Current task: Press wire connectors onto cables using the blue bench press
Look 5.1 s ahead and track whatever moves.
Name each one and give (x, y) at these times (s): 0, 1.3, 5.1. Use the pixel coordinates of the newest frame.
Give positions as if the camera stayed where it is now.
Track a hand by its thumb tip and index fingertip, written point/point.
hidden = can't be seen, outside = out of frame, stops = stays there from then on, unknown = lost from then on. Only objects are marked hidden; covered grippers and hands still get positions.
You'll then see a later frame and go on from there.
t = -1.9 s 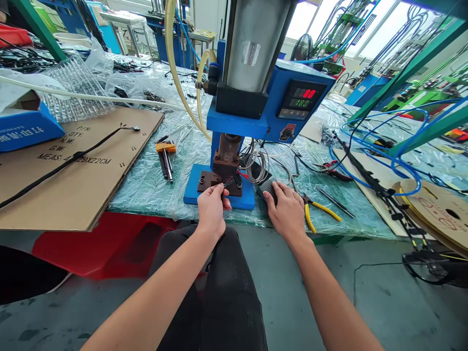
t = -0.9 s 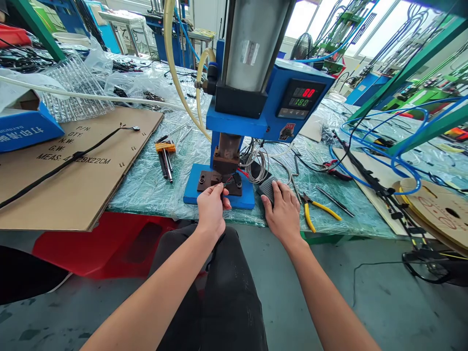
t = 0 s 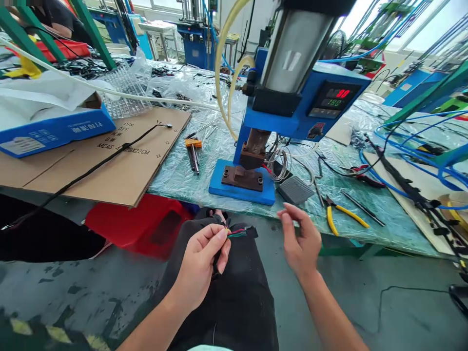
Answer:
black sleeved cable with connectors: (222, 242) (215, 278) hidden
left hand: (228, 228)/(228, 240) (231, 268)/(234, 272) unknown
right hand: (286, 216)/(283, 204) (245, 245)/(239, 229) unknown

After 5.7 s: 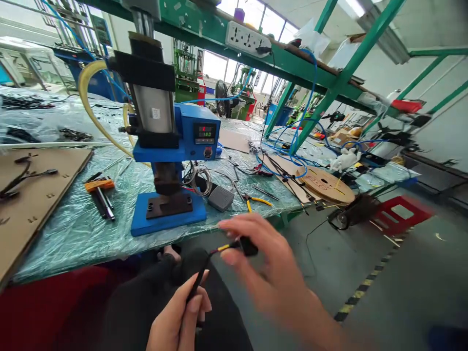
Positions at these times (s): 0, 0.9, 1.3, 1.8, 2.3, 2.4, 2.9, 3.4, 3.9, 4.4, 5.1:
black sleeved cable with connectors: (201, 273) (194, 275) (183, 287) (171, 285) (183, 287) (184, 286) (177, 281) (179, 281) (168, 285) (170, 283) (163, 285)
left hand: (192, 286)/(201, 272) (192, 282)/(202, 274) (189, 286)/(196, 278) (174, 280)/(182, 282) (188, 282)/(194, 285) (188, 282)/(193, 278) (178, 275)/(185, 276) (182, 279)/(184, 281) (171, 275)/(175, 278) (174, 277)/(178, 273) (167, 272)/(167, 273)
right hand: (229, 248)/(223, 230) (197, 262)/(186, 265) (190, 266)/(182, 254) (193, 264)/(187, 258) (188, 265)/(186, 274) (189, 263)/(187, 275) (196, 252)/(184, 256) (190, 249)/(190, 256) (186, 249)/(186, 258) (188, 247)/(190, 257) (183, 249)/(184, 262)

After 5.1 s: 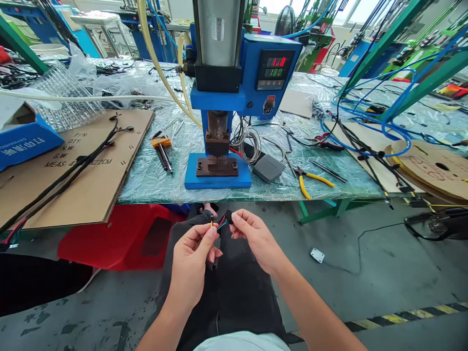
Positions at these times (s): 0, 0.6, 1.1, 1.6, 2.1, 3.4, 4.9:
black sleeved cable with connectors: (213, 236) (218, 238) (219, 238) (220, 238) (219, 219) (211, 186) (212, 185)
left hand: (217, 227)/(216, 227) (223, 231)/(222, 229) (220, 232)/(222, 236) (223, 229)/(224, 232) (220, 205)/(220, 210) (222, 164)/(222, 168) (220, 164)/(222, 167)
right hand: (232, 211)/(231, 223) (224, 215)/(217, 219) (227, 216)/(225, 225) (225, 217)/(223, 224) (231, 206)/(230, 211) (228, 170)/(217, 161) (228, 169)/(217, 160)

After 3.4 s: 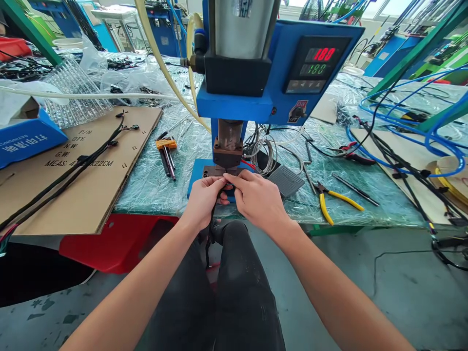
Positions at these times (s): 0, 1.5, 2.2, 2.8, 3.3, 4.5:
right hand: (238, 186)/(225, 173) (237, 185)/(225, 172) (238, 185)/(226, 172) (236, 186)/(226, 173) (236, 186)/(226, 173) (273, 185)/(276, 169)

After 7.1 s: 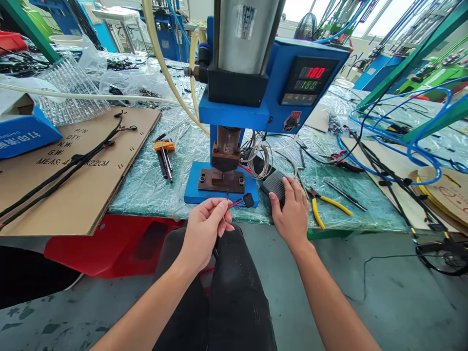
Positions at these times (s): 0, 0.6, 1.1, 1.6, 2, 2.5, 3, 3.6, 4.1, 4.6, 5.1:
black sleeved cable with connectors: (222, 214) (222, 225) (219, 225) (220, 227) (221, 226) (221, 225) (217, 204) (219, 201) stops
left hand: (230, 199)/(232, 205) (228, 213)/(231, 220) (226, 213)/(225, 218) (227, 219)/(228, 223) (228, 216)/(231, 222) (230, 215)/(231, 220) (225, 185)/(224, 188) (227, 180)/(226, 183) stops
right hand: (273, 193)/(282, 178) (243, 207)/(240, 192) (241, 214)/(233, 202) (230, 210)/(229, 218) (232, 207)/(226, 215) (232, 205)/(225, 213) (234, 195)/(221, 190) (235, 191)/(222, 177) stops

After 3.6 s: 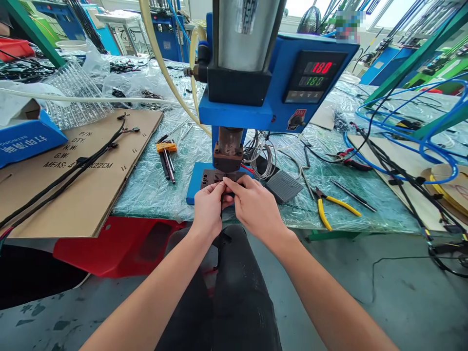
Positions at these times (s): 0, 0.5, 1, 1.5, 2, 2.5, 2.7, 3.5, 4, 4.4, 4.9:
right hand: (238, 193)/(225, 177) (236, 191)/(224, 176) (236, 189)/(224, 176) (237, 190)/(226, 175) (235, 191)/(225, 176) (234, 191)/(225, 177) (235, 193)/(225, 177) (236, 194)/(226, 178) (237, 193)/(231, 173) (277, 191)/(280, 174) (280, 191)/(284, 181)

